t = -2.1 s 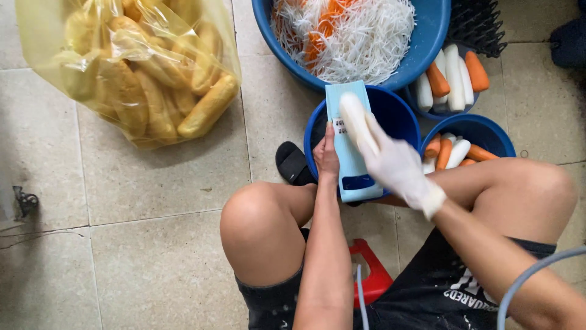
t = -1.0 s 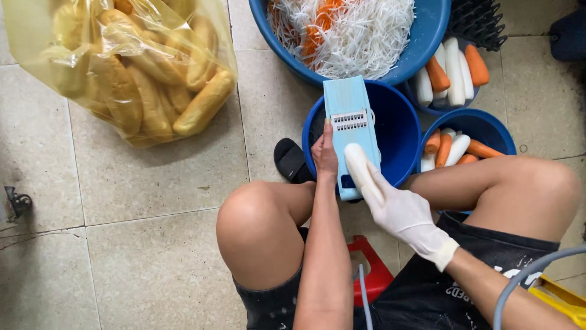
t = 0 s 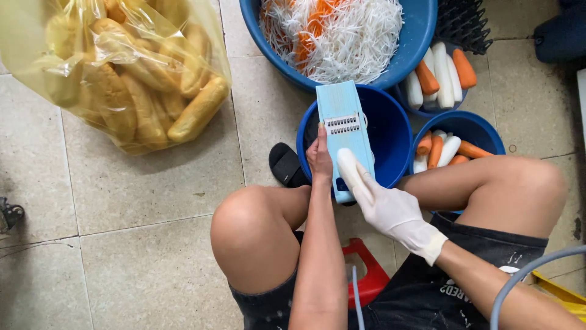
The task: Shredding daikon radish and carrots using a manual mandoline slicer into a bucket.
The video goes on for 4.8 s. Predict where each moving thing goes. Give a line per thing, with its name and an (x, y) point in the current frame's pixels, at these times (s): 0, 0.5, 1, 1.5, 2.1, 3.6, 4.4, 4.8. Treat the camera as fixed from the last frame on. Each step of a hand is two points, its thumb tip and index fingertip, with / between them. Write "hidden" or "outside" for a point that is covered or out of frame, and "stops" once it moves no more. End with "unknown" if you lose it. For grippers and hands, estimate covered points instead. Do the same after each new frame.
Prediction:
peeled white daikon radish: (352, 172) (354, 172) (355, 171) (355, 149) (359, 159) (344, 73) (354, 115) (357, 128)
left hand: (320, 127)/(337, 129) (321, 127)/(337, 131) (322, 127)/(336, 129) (324, 126)/(339, 129) (326, 126)/(341, 129) (327, 128)/(342, 133) (322, 124)/(348, 114) (318, 120)/(347, 107)
right hand: (364, 189)/(343, 161) (362, 184)/(349, 154) (364, 185)/(346, 153) (355, 158)/(360, 130) (361, 176)/(365, 149) (338, 79)/(342, 58) (335, 131)/(334, 131) (354, 129)/(352, 143)

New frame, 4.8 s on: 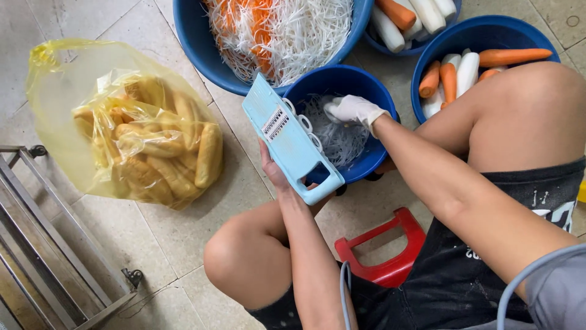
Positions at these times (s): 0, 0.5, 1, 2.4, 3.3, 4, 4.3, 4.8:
light blue mandoline slicer: (291, 140) (296, 143) (323, 145) (324, 142) (315, 140) stops
peeled white daikon radish: (332, 111) (346, 127) (359, 93) (316, 152) (308, 152) (310, 145) (298, 133) (316, 156)
left hand: (258, 138)/(280, 113) (261, 142)/(281, 113) (283, 135)/(299, 115) (291, 138)/(311, 135) (281, 138)/(302, 132) (279, 135)/(301, 128) (279, 135)/(300, 129) (285, 135)/(304, 129)
right hand: (327, 114)/(336, 126) (335, 136)/(365, 129) (379, 84)/(368, 77) (318, 164)/(313, 133) (313, 166)/(306, 136) (313, 156)/(307, 128) (302, 142)/(295, 116) (317, 159)/(310, 135)

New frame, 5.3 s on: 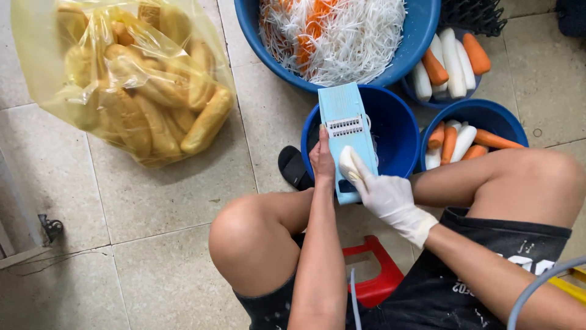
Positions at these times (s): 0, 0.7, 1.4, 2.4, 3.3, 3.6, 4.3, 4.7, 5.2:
peeled white daikon radish: (351, 165) (337, 82) (354, 153) (357, 165) (353, 157) (336, 77) (339, 80) (347, 104) (344, 98)
right hand: (355, 180)/(353, 151) (332, 84)/(337, 70) (354, 159)/(356, 138) (356, 165)/(355, 147) (350, 156)/(351, 142) (334, 71)/(336, 71) (334, 71)/(342, 74) (344, 104)/(350, 107) (338, 91)/(344, 96)

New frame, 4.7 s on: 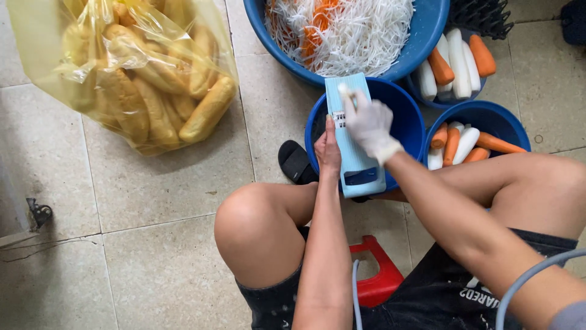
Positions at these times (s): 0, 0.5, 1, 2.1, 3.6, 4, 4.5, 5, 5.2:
peeled white daikon radish: (347, 96) (344, 90) (339, 82) (353, 145) (355, 139) (356, 152) (358, 155) (359, 148) (345, 84)
right hand: (344, 96)/(349, 100) (338, 82)/(344, 88) (334, 73)/(340, 81) (350, 149)/(356, 147) (351, 137)/(359, 141) (354, 149)/(358, 149) (357, 154)/(360, 152) (358, 148)/(360, 146) (343, 85)/(343, 86)

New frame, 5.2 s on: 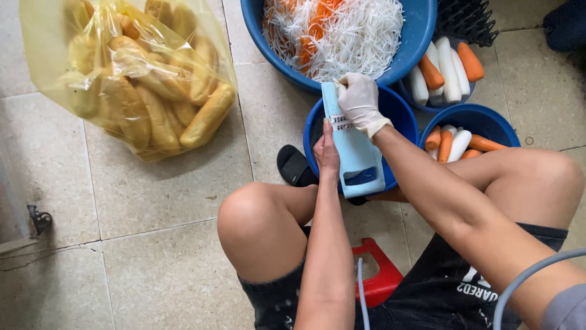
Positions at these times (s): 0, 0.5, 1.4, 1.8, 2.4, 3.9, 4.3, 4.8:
light blue mandoline slicer: (353, 138) (352, 137) (354, 138) (352, 142) (380, 147) (348, 138) stops
peeled white daikon radish: (340, 86) (357, 140) (383, 95) hidden hidden hidden hidden hidden
peeled orange carrot: hidden hidden hidden hidden (446, 183) (353, 158) (341, 116) (347, 153)
left hand: (326, 121)/(342, 128) (326, 122)/(342, 126) (327, 120)/(343, 125) (329, 122)/(346, 117) (370, 125)/(381, 117) (321, 122)/(338, 127) stops
right hand: (338, 87)/(339, 88) (356, 140)/(357, 136) (384, 88)/(384, 85) outside (463, 177)/(465, 173) (354, 178)/(366, 143) (343, 131)/(351, 102) (353, 167)/(358, 137)

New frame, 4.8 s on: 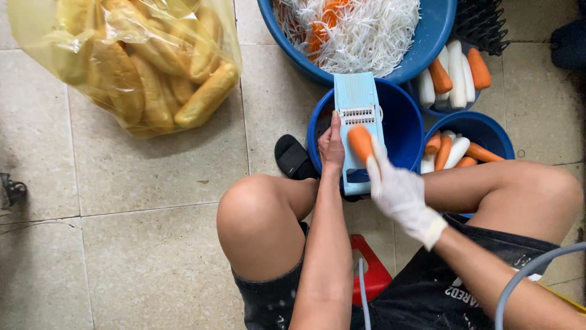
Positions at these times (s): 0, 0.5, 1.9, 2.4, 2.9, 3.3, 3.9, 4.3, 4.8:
peeled orange carrot: (363, 149) (364, 163) (362, 164) (363, 160) (364, 161) (362, 164) (364, 153) (363, 157) (365, 161)
right hand: (369, 165)/(377, 133) (367, 170)/(375, 142) (363, 171)/(369, 144) (366, 178)/(373, 150) (366, 171)/(372, 144) (367, 170)/(373, 142) (365, 162)/(371, 135) (368, 173)/(372, 147) (372, 177)/(374, 152)

